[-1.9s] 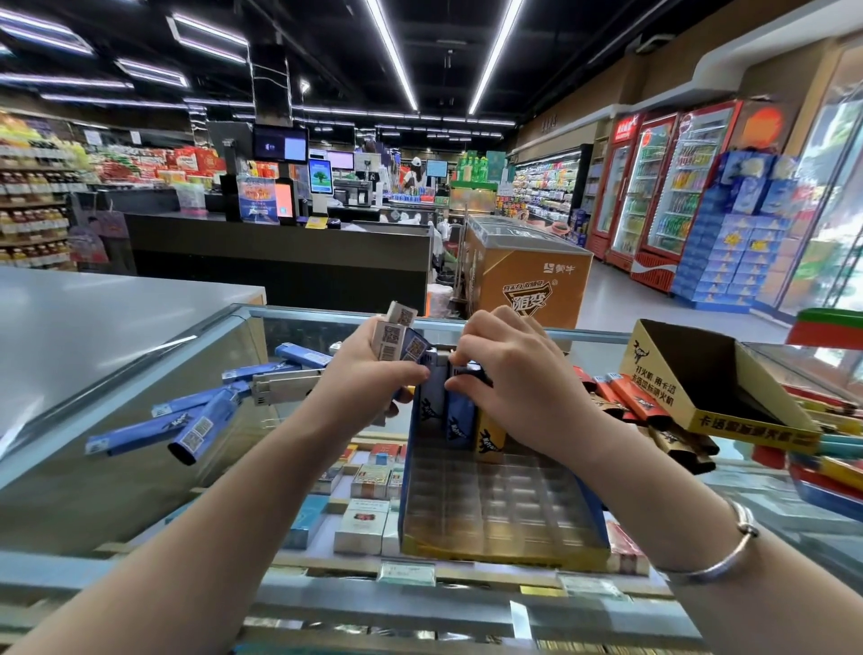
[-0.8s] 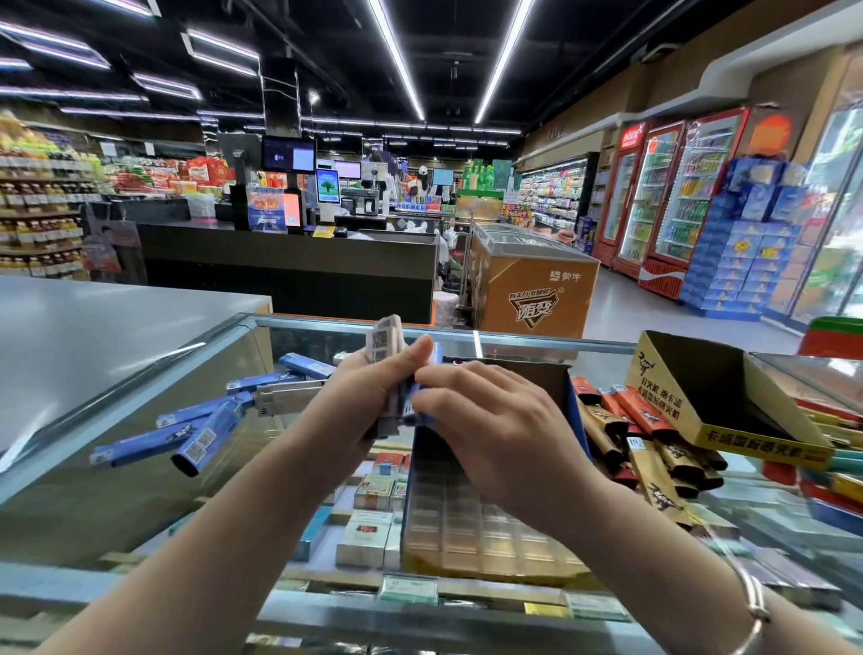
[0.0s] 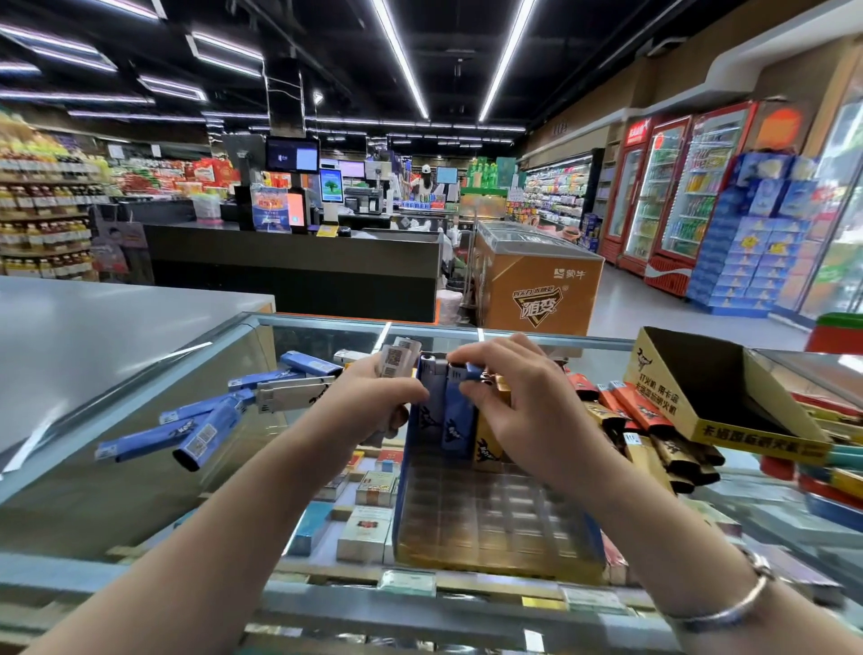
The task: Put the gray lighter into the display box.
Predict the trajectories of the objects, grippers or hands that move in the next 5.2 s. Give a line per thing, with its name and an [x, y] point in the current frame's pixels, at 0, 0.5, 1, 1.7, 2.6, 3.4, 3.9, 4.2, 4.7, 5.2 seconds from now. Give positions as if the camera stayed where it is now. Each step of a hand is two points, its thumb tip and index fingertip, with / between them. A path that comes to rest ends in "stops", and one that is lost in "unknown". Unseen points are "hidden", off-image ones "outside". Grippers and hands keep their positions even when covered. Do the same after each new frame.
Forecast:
blue lighter: [458, 409] [459, 413] [459, 418] [460, 427] stops
gray lighter: [399, 362] [400, 362] [394, 364] [417, 367] [438, 353] [432, 395] [429, 406] [429, 415] [429, 415] hidden
gray lighter: [386, 371] [385, 370] [375, 371] [376, 373] [383, 404] [384, 407] [383, 405] [370, 380] [401, 354] [436, 370]
left hand: [428, 395]/[422, 383] [431, 394]/[423, 379] [423, 356]/[417, 358] [422, 333]/[419, 359] [429, 425]/[435, 399] [429, 426]/[433, 401] [435, 413]/[438, 395] [385, 330]/[405, 348] [389, 312]/[416, 348] [432, 433]/[448, 378]
right hand: [462, 381]/[444, 351] [458, 387]/[452, 367] [457, 398]/[451, 380] [436, 398]/[421, 372] [452, 317]/[441, 296] [433, 351]/[419, 351] [423, 355]/[408, 357] [418, 359]/[413, 337] [412, 360]/[411, 345] [451, 331]/[444, 306]

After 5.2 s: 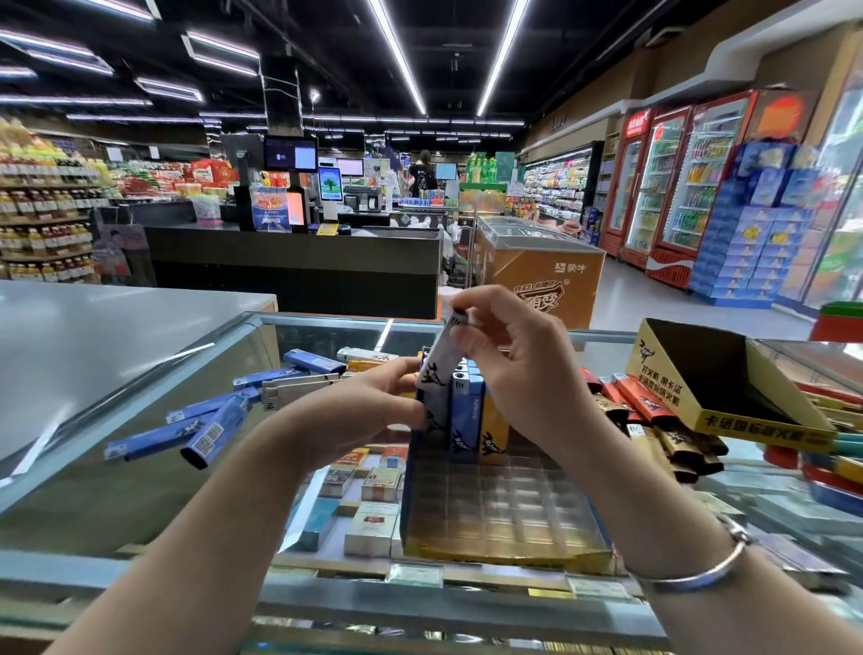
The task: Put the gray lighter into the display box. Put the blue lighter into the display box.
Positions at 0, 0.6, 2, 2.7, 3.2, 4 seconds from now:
gray lighter: [440, 365] [436, 407] [435, 414] stops
gray lighter: [297, 390] [297, 390] [297, 390] [297, 390] [297, 390] [323, 385]
blue lighter: [214, 431] [214, 431] hidden hidden hidden [321, 404]
left hand: [436, 428]/[451, 373] [430, 434]/[455, 367] [257, 420]/[249, 398] [231, 421]/[214, 426] [244, 398]/[224, 382] [317, 399]/[310, 393]
right hand: [453, 326]/[446, 301] [433, 368]/[422, 352] [462, 382]/[459, 365] stops

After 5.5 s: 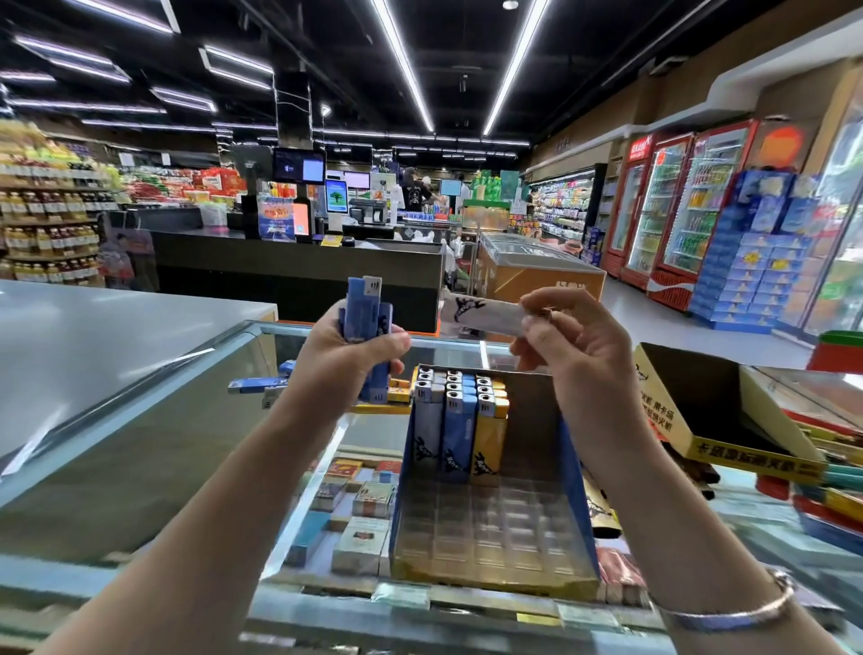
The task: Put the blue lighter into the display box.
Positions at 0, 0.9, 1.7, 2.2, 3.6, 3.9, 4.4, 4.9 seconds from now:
gray lighter: [485, 315] [425, 430] [426, 438] stops
blue lighter: [382, 344] [392, 398] [373, 370] [412, 348] [457, 442] stops
blue lighter: [374, 371] [364, 430] [346, 393] [363, 394] [370, 442] [369, 440] [370, 443] [357, 399]
blue lighter: [361, 317] [378, 377] [340, 340] [347, 331] [398, 389] [396, 389] [396, 390] [349, 334]
left hand: [409, 338]/[395, 326] [416, 416]/[412, 392] [392, 341]/[383, 355] [401, 342]/[399, 340] [432, 433]/[434, 403] [431, 434]/[433, 402] [434, 435]/[434, 407] [376, 311]/[393, 344]
right hand: [522, 321]/[521, 308] [427, 406]/[428, 394] [425, 401]/[415, 373] [439, 379]/[439, 351] [446, 406]/[425, 383] [443, 412]/[420, 381] [441, 420]/[434, 402] [428, 397]/[423, 369]

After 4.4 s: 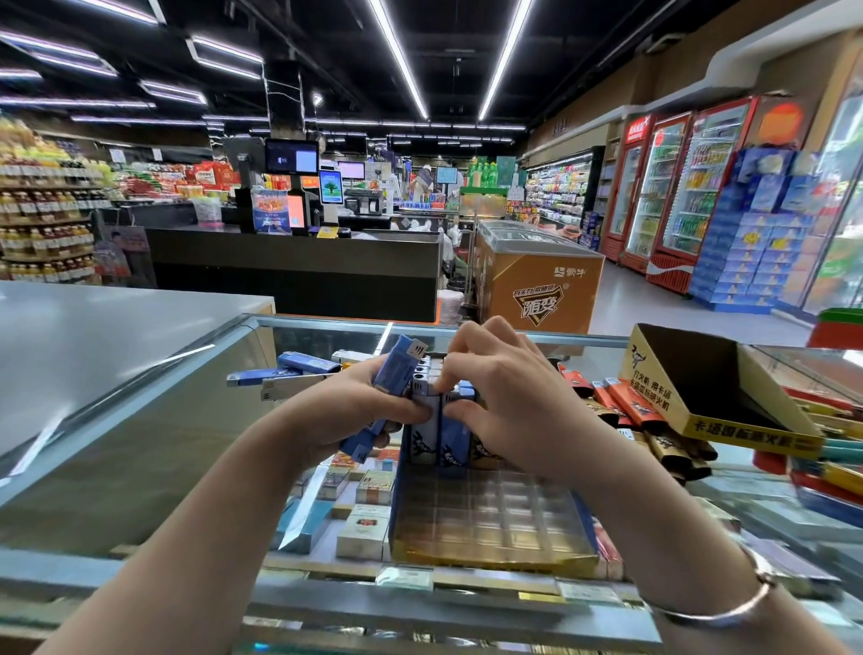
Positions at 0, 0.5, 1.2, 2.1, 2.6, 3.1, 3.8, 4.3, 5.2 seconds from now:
blue lighter: [367, 429] [353, 386] [427, 354] [455, 428] [455, 433] [454, 434] [454, 439] [454, 439] hidden
blue lighter: [392, 377] [342, 322] [407, 370] [389, 386] [390, 388] [363, 410] [399, 352] [475, 333] [455, 444]
left hand: [431, 419]/[431, 393] [368, 297]/[387, 330] [443, 368]/[431, 354] [426, 428]/[435, 361] [426, 425]/[428, 353] [421, 400]/[424, 364] [392, 338]/[382, 331] [437, 431]/[419, 310] [422, 435]/[435, 357]
right hand: [437, 405]/[431, 388] [423, 382]/[417, 355] [422, 354]/[434, 329] [460, 391]/[445, 381] [456, 406]/[435, 394] [442, 414]/[427, 398] [412, 372]/[430, 329] [506, 309]/[511, 293] [444, 416]/[439, 402]

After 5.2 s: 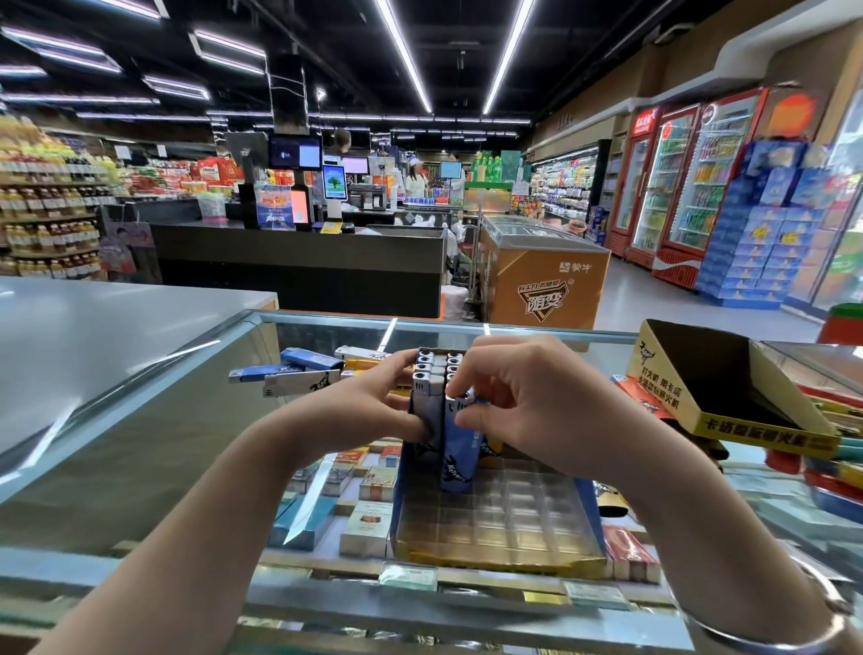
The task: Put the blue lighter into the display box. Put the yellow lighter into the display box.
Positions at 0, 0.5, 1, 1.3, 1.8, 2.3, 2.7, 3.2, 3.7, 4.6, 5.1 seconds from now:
yellow lighter: hidden hidden [380, 366] [380, 366] [405, 378] [399, 355] [399, 362] [379, 333] [425, 288] [520, 359] [494, 418]
yellow lighter: hidden hidden [380, 379] [380, 379] [403, 392] [394, 364] [393, 371] [368, 354] [406, 330] [387, 351] [392, 353]
yellow lighter: hidden hidden [380, 392] [380, 392] hidden hidden hidden [358, 335] [376, 289] [357, 304] [358, 309]
left hand: [425, 433]/[439, 354] [430, 431]/[435, 349] [343, 367]/[352, 312] [387, 391]/[368, 341] [407, 407]/[406, 383] [389, 383]/[386, 361] [394, 377]/[383, 361] [395, 362]/[378, 334] [437, 294]/[433, 284] [402, 292]/[403, 311] [411, 307]/[395, 312]
right hand: [448, 415]/[443, 400] [438, 422]/[424, 404] [483, 360]/[472, 359] [480, 356]/[472, 357] [480, 357]/[469, 359] [481, 357]/[470, 360] [481, 355]/[468, 358] [480, 357]/[469, 361] [455, 351]/[455, 324] [525, 330]/[512, 307] [483, 401]/[471, 387]

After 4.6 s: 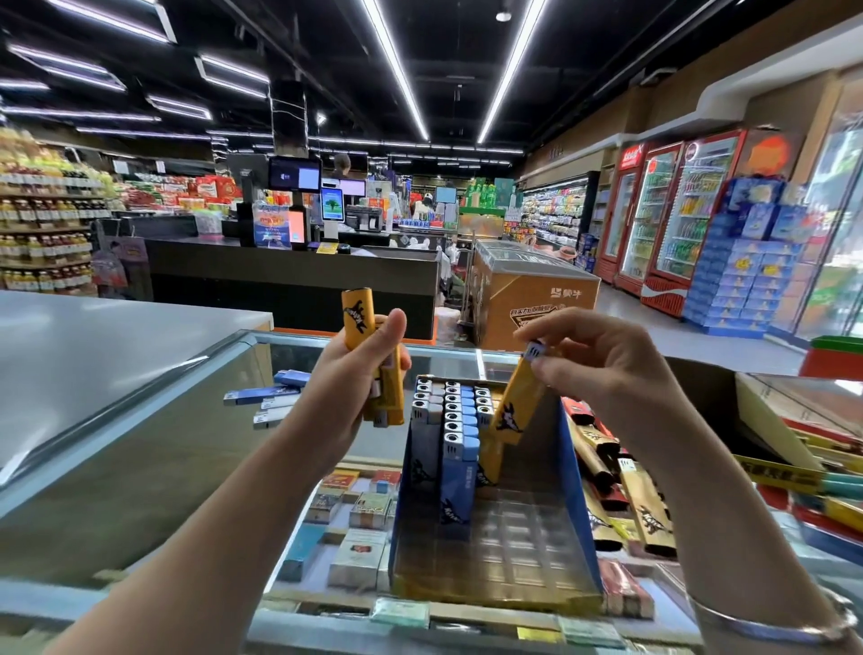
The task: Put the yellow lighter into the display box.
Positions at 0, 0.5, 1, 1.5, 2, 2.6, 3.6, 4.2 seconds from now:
yellow lighter: [519, 393] [493, 450] [495, 453] [501, 445] [501, 452] [501, 451] [501, 451] hidden
yellow lighter: [388, 381] [394, 382] [394, 381] [401, 389] [404, 396] [401, 380] [552, 387] [498, 451]
yellow lighter: [361, 335] [362, 339] [361, 339] [369, 342] [377, 346] [358, 326] [397, 388] [405, 394]
left hand: [404, 323]/[404, 339] [412, 337]/[396, 341] [411, 337]/[399, 338] [423, 344]/[412, 348] [429, 349]/[419, 357] [409, 325]/[398, 337] [459, 414]/[435, 398] [422, 438]/[439, 393]
right hand: [523, 363]/[512, 341] [480, 431]/[470, 418] [485, 434]/[477, 426] [490, 425]/[476, 416] [490, 433]/[478, 426] [446, 406]/[453, 384] [563, 363]/[545, 343] [478, 437]/[474, 411]

